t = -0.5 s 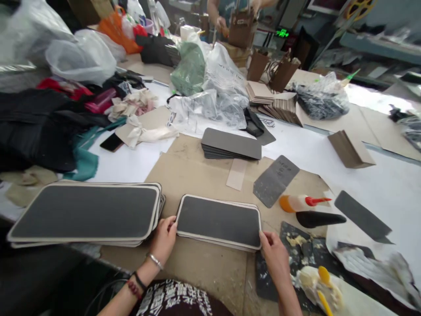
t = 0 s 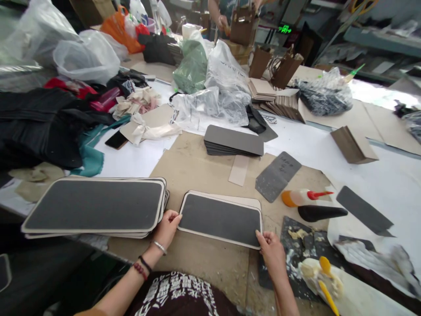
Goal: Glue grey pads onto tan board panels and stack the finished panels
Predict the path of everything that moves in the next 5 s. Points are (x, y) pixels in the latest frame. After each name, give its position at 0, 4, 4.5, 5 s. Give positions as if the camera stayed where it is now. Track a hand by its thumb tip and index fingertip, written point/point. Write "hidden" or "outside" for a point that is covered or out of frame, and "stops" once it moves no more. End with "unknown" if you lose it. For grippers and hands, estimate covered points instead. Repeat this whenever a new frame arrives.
tan panel with grey pad glued on: (220, 220) (102, 205) stops
yellow-handled glue brush: (327, 294) outside outside (259, 253)
right hand: (258, 231)/(260, 237) outside outside (264, 259)/(264, 253)

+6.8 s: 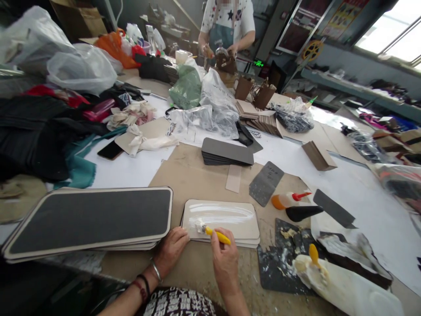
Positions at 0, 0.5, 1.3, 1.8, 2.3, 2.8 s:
yellow-handled glue brush: (214, 233) (256, 247) (210, 218) (273, 234) (241, 240) (213, 226)
right hand: (217, 235)/(214, 233) (257, 248)/(257, 245) (210, 218)/(207, 216) (275, 233)/(274, 233) (242, 242)/(241, 238) (215, 226)/(214, 224)

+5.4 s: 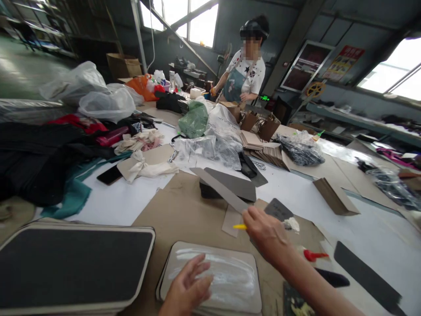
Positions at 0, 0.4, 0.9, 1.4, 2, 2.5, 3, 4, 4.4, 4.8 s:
yellow-handled glue brush: (266, 226) outside outside (259, 286) (261, 287) (258, 285) (258, 279) (258, 267) (264, 276) (268, 298)
tan board panel: (212, 277) (212, 277) (212, 277) (212, 277) (212, 277) (212, 277) (212, 277) (208, 279) (207, 286) (207, 295)
grey pad: (222, 190) (209, 295) outside (211, 277) (214, 276) (210, 276) (208, 277) (208, 278) (206, 285) (207, 295)
right hand: (250, 219)/(246, 222) outside outside (257, 288)/(258, 294) stops

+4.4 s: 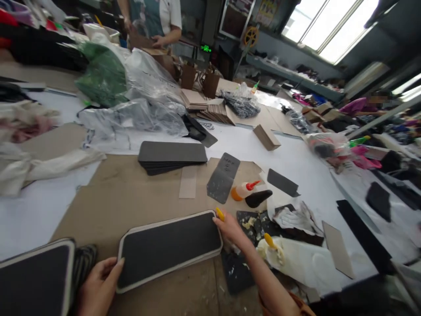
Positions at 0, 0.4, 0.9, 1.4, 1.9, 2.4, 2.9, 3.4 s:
yellow-handled glue brush: (220, 215) (225, 228) (225, 227) (229, 235) (228, 237) (232, 241) (229, 239) (229, 240)
tan board panel: (170, 249) (167, 260) (166, 264) (165, 265) (168, 266) (169, 264) stops
grey pad: (170, 249) (172, 256) stops
right hand: (215, 219)/(216, 220) (218, 235)/(222, 239) (217, 233)/(221, 239) (221, 241)/(225, 250) (220, 245)/(225, 252) stops

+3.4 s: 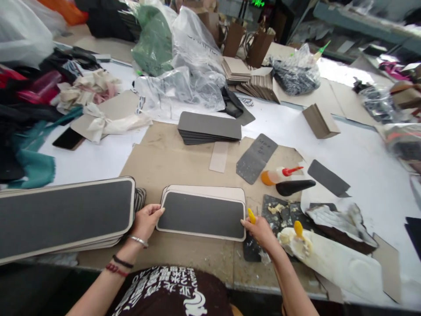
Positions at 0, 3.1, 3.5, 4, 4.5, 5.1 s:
yellow-handled glue brush: (252, 217) (135, 193) (146, 194) (162, 196) (229, 205) (207, 198)
tan board panel: (201, 216) outside outside (3, 228) stops
grey pad: (201, 216) outside outside (3, 228) stops
left hand: (166, 208)/(162, 208) outside outside unknown
right hand: (243, 220)/(247, 226) (114, 202)/(136, 209) unknown

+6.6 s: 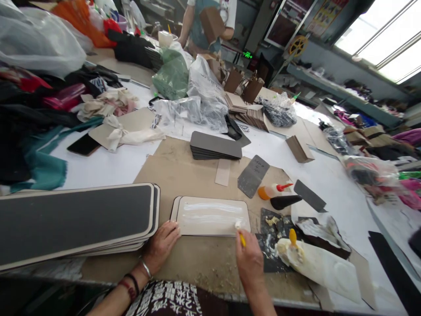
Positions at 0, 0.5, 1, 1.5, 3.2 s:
yellow-handled glue brush: (241, 236) (193, 235) (217, 217) (261, 215) (233, 211)
right hand: (237, 236)/(236, 232) (194, 235)/(190, 232) (216, 216)/(215, 215) (263, 211)/(260, 214) (234, 206)/(233, 210)

